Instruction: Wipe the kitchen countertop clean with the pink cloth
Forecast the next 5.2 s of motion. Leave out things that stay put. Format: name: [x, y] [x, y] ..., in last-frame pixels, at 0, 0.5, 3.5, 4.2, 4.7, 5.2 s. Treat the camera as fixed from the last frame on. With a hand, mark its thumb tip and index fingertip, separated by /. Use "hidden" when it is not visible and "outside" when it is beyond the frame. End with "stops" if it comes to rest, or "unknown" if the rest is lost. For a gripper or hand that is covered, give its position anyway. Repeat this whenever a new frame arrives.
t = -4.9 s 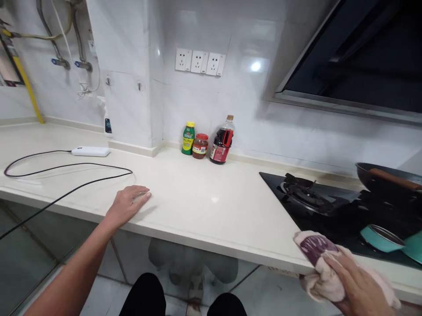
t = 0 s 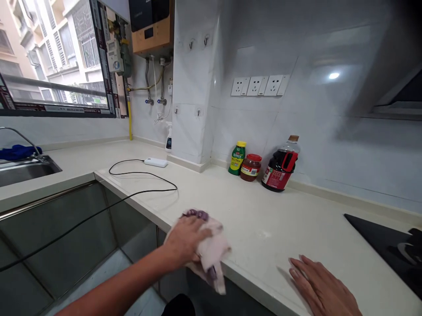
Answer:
pink cloth with purple patch: [204, 243] [187, 197] [260, 254] [195, 221] [233, 189] [237, 199]
left hand: [205, 262]/[215, 233] [195, 195]/[191, 185] [291, 265]/[282, 240] [191, 201]/[195, 192] [198, 214]/[198, 203] [198, 214]/[196, 204]

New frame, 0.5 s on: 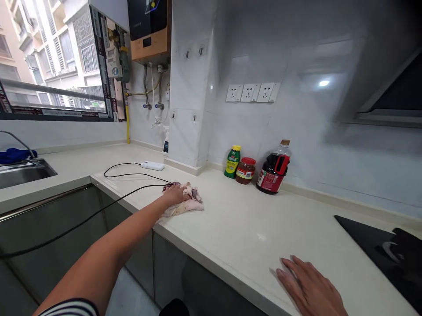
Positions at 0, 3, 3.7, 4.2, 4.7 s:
pink cloth with purple patch: [183, 200] [253, 255] [190, 224] [228, 192] [232, 202]
left hand: [191, 198]/[187, 188] [281, 265]/[274, 241] [187, 204]/[191, 195] [193, 217]/[193, 206] [193, 217]/[192, 207]

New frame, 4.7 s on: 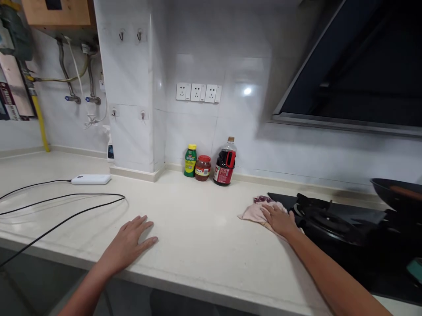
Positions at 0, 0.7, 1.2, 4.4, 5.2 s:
pink cloth with purple patch: [194, 206] [204, 229] [274, 214] hidden outside

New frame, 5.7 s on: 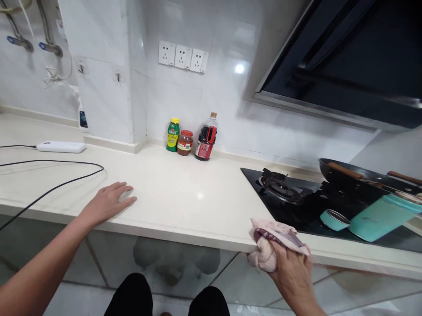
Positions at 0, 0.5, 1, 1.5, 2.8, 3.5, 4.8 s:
pink cloth with purple patch: [276, 244] [164, 227] [182, 232] [316, 250] [128, 223] [181, 230] [167, 239]
left hand: [134, 198]/[132, 189] [133, 199]/[132, 189] [132, 198]/[130, 190] [132, 196]/[130, 188] [122, 187]/[127, 187] [158, 286]/[163, 270] [194, 273]/[180, 229]
right hand: [265, 253]/[269, 240] [152, 232]/[149, 225] [178, 240]/[172, 234] [304, 257]/[308, 249] [107, 233]/[110, 217] [170, 232]/[171, 226] [216, 213]/[217, 210]

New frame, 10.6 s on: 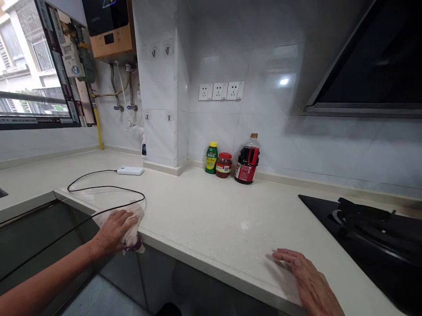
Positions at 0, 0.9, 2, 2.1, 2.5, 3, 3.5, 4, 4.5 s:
pink cloth with purple patch: [124, 226] [249, 274] [271, 284] [311, 299] outside outside [305, 307] outside [292, 288]
left hand: [125, 238]/[138, 221] [293, 301]/[294, 286] [210, 230]/[209, 221] [211, 233]/[210, 222] [211, 236]/[210, 225] [217, 243]/[216, 229] [213, 238]/[212, 225] [283, 296]/[281, 259] [279, 250]/[280, 242]
right hand: [291, 262]/[275, 259] outside/[295, 288] [274, 294]/[264, 277] [310, 315]/[305, 293] outside outside outside/[307, 287] outside/[328, 286] [347, 286]/[325, 248]

